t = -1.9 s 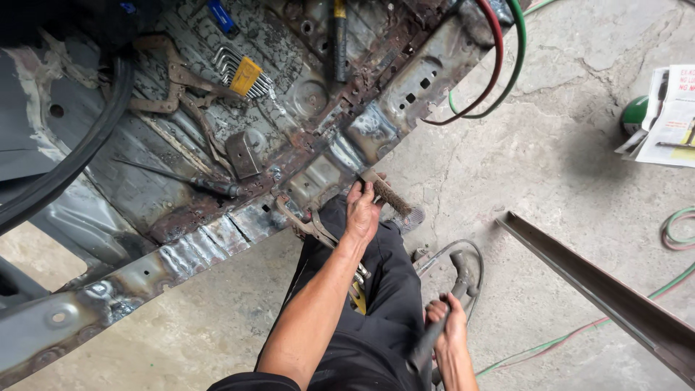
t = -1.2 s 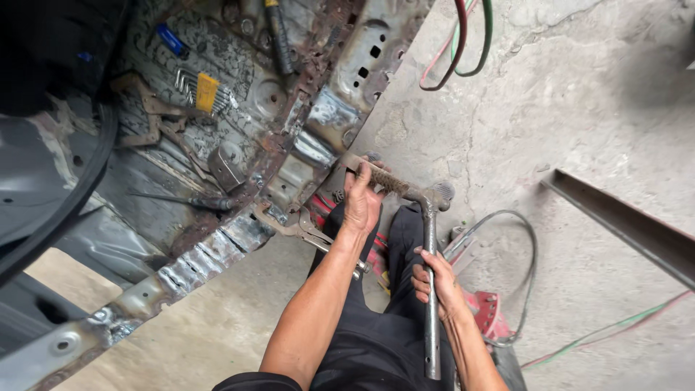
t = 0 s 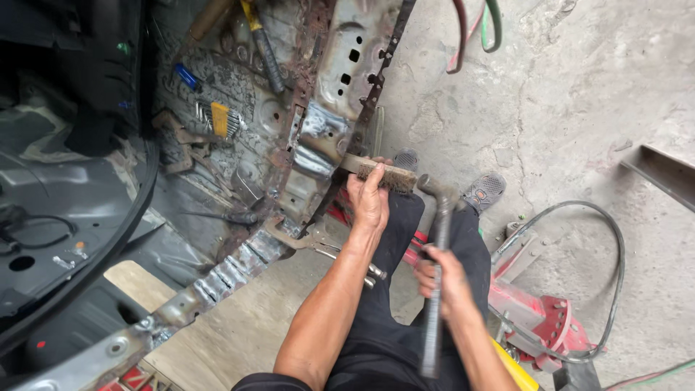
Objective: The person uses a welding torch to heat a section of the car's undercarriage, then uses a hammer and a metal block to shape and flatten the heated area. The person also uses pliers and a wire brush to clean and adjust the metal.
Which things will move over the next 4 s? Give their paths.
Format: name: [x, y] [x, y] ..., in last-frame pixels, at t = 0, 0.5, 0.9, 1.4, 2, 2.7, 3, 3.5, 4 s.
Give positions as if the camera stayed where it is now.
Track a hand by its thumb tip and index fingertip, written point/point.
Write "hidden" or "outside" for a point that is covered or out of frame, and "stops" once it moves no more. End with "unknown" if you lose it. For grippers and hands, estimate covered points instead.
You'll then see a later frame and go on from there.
steel ball-peen hammer: [437, 277] [442, 280] [469, 277] [456, 288] [440, 293] [440, 286] [494, 313] [464, 305] [496, 297]
left hand: [379, 167]/[371, 158] [374, 174]/[367, 167] [375, 174]/[366, 165] [376, 174]/[368, 167] [380, 172]/[373, 165] [381, 175]/[374, 171] [384, 176]/[375, 170] [389, 178]/[379, 169] [390, 174]/[379, 168]
right hand: [439, 257]/[434, 257] [437, 255]/[432, 254] [463, 254]/[462, 260] [448, 259]/[444, 259] [451, 265]/[450, 271] [441, 262]/[434, 261] [493, 276]/[490, 282] [458, 275]/[453, 275] [491, 274]/[482, 272]

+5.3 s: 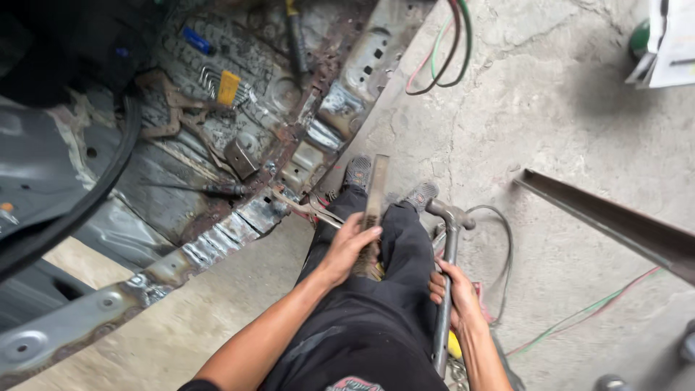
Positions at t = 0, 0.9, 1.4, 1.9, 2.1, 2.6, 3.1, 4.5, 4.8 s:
wooden wire brush: [374, 212] [292, 159] [279, 149] [290, 119] [276, 142] [263, 166] [272, 164] [281, 163] [279, 165]
steel ball-peen hammer: [446, 288] [376, 216] [372, 226] [402, 243] [393, 234] [426, 253] [414, 259] [402, 244] [373, 224]
left hand: [374, 229]/[373, 218] [286, 189]/[278, 157] [277, 173]/[267, 149] [281, 146]/[272, 126] [268, 161]/[261, 146] [247, 176]/[243, 167] [252, 175]/[252, 167] [263, 180]/[262, 166] [260, 181]/[259, 168]
right hand: [440, 261]/[440, 266] [370, 193]/[375, 200] [391, 204]/[392, 211] [411, 218]/[408, 220] [404, 207]/[403, 214] [441, 225]/[439, 233] [432, 229]/[432, 237] [417, 212]/[416, 216] [394, 203]/[396, 210]

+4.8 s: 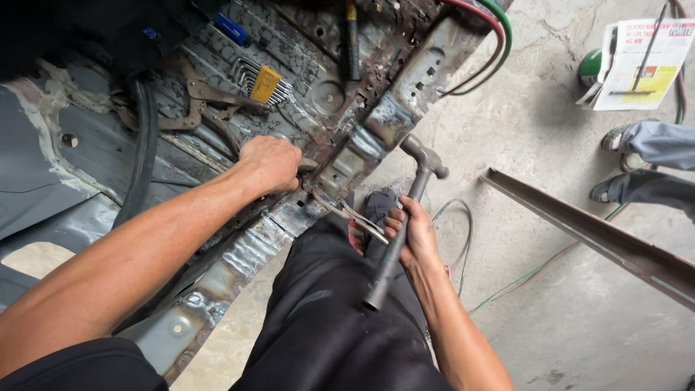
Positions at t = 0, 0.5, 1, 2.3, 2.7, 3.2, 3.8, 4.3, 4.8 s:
wooden wire brush: [304, 165] [305, 166] [303, 166] [273, 136] [270, 83] [244, 24] [257, 44] stops
steel ball-peen hammer: [402, 228] [377, 259] [405, 264] [519, 172] outside outside outside stops
yellow-handled hammer: [352, 27] [352, 27] [352, 27] [352, 27] [352, 27] [352, 27] [349, 23] outside [414, 55]
metal block with hole: [258, 155] [258, 155] [258, 155] [258, 155] [258, 155] [258, 155] [262, 160] [428, 164] [376, 148]
left hand: [289, 183]/[284, 168] [288, 181]/[283, 166] [290, 179]/[285, 164] [289, 169]/[257, 145] [309, 110]/[264, 102] [298, 19]/[253, 16] [281, 153]/[252, 163] [421, 177]/[411, 162] [366, 160]/[363, 148]
right hand: [414, 206]/[415, 213] [382, 234]/[385, 241] [399, 228]/[397, 235] [501, 159]/[497, 150] outside outside [340, 37]/[340, 37] outside [438, 53]/[442, 50]

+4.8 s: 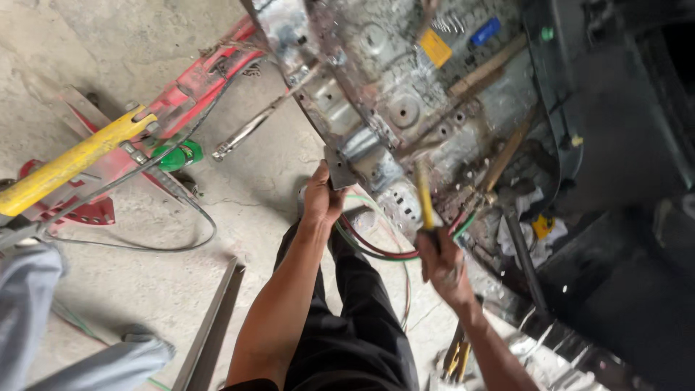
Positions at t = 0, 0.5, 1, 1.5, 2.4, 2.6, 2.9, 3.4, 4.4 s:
yellow-handled hammer: [428, 215] [413, 188] [407, 199] [399, 221] [403, 190] [396, 183] [399, 180] [424, 180] [421, 196]
metal block with hole: [340, 168] [338, 166] [351, 180] [357, 187] [342, 181] [333, 173] [331, 172] [349, 193] [369, 225]
left hand: [323, 155]/[336, 154] [325, 148]/[339, 143] [337, 170]/[351, 164] [343, 179]/[352, 169] [321, 173]/[330, 163] [315, 170]/[322, 159] [315, 168]/[319, 156] [329, 183]/[334, 170] [354, 210]/[360, 206]
right hand: [427, 235]/[426, 237] [392, 214]/[400, 214] [410, 227]/[419, 226] [410, 242]/[421, 232] [415, 211]/[422, 195] [404, 204]/[418, 192] [406, 194]/[420, 187] [435, 209]/[444, 205] [434, 223]/[449, 215]

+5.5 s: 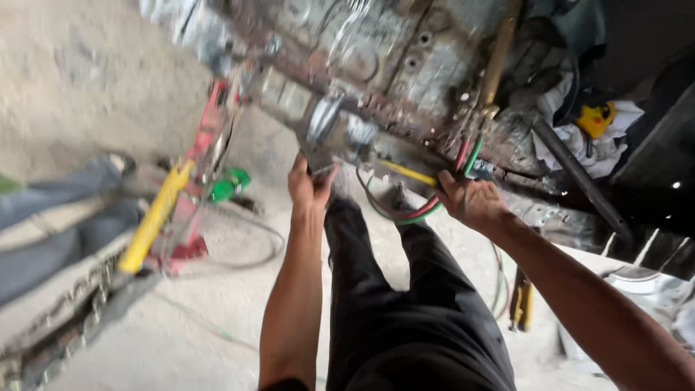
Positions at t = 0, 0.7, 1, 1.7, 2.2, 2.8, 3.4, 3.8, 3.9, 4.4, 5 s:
yellow-handled hammer: [418, 176] [414, 190] [423, 190] [410, 187] [407, 211] [407, 196] [395, 156] [407, 200] [409, 184] [412, 182] [419, 168]
right hand: [431, 189]/[443, 174] [424, 209]/[436, 203] [429, 211]/[440, 198] [418, 217]/[430, 204] [424, 212]/[432, 204] [421, 212]/[433, 209] [412, 189]/[426, 184] [421, 210]/[434, 207] [424, 205]/[435, 200] [424, 200]/[435, 191] [429, 193]/[441, 191]

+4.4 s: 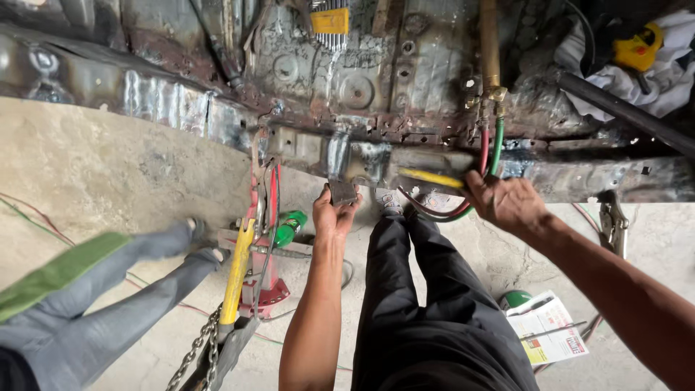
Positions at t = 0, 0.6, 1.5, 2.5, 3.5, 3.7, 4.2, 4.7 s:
yellow-handled hammer: [445, 181] [447, 166] [417, 220] [311, 216] [322, 215] [315, 207] [312, 200] [322, 201]
metal block with hole: [342, 192] [345, 193] [337, 193] [314, 164] [320, 156] [321, 156] [332, 160] [340, 157]
left hand: [324, 181]/[338, 175] [332, 179]/[347, 174] [329, 179]/[343, 178] [304, 174]/[316, 154] [306, 168]/[321, 152] [305, 169]/[320, 155] [316, 171]/[333, 159] [325, 169]/[342, 156]
right hand: [464, 196]/[473, 183] [465, 188]/[478, 182] [420, 240]/[432, 246] [308, 225]/[303, 214] [311, 218]/[309, 204] [304, 219]/[305, 203] [305, 211]/[301, 201] [315, 217]/[317, 201]

